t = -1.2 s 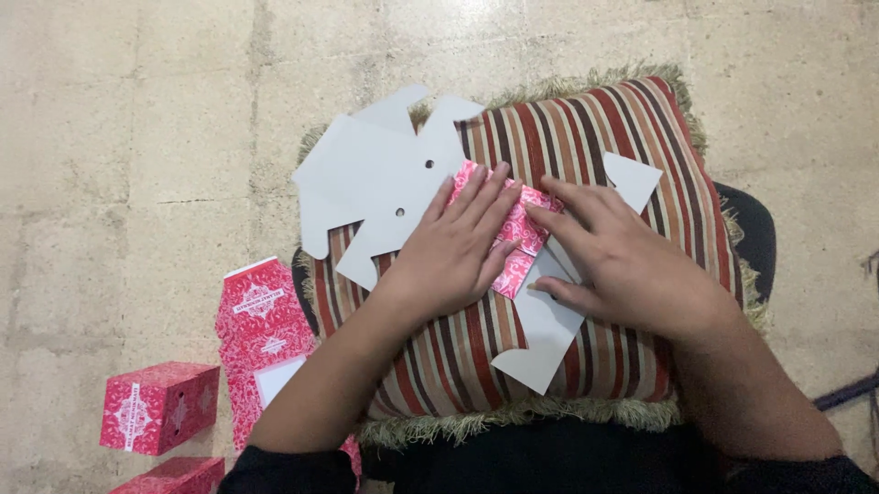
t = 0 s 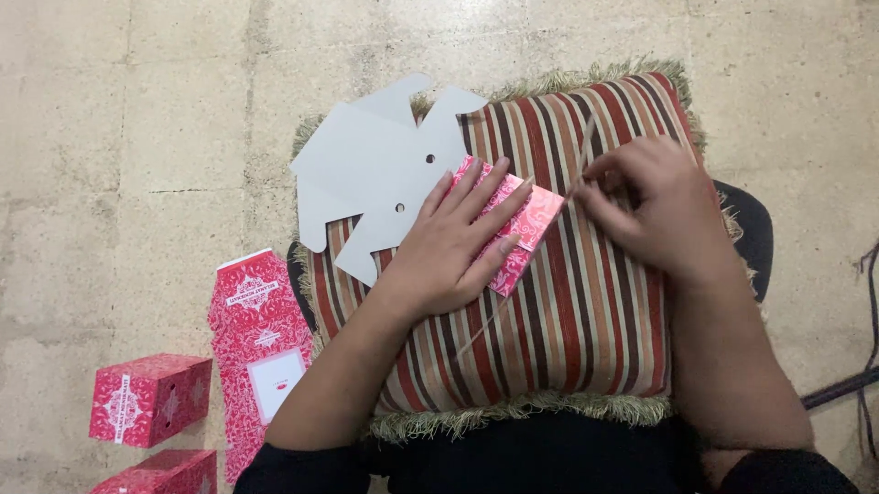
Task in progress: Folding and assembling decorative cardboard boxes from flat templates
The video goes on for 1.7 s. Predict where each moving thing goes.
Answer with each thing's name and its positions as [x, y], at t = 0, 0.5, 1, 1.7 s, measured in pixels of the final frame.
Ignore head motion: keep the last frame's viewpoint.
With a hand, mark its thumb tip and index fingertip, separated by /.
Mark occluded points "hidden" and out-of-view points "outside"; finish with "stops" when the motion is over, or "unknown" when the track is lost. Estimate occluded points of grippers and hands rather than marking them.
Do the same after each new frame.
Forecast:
pink patterned cardboard box template with white inside: [492, 220] [514, 240] [518, 250] [520, 233]
left hand: [513, 241]/[531, 184] [527, 275]/[548, 209] [535, 304]/[534, 240] [521, 254]/[506, 242]
right hand: [582, 194]/[591, 182] [587, 211]/[563, 224] [561, 261]/[555, 238] [550, 262]/[564, 244]

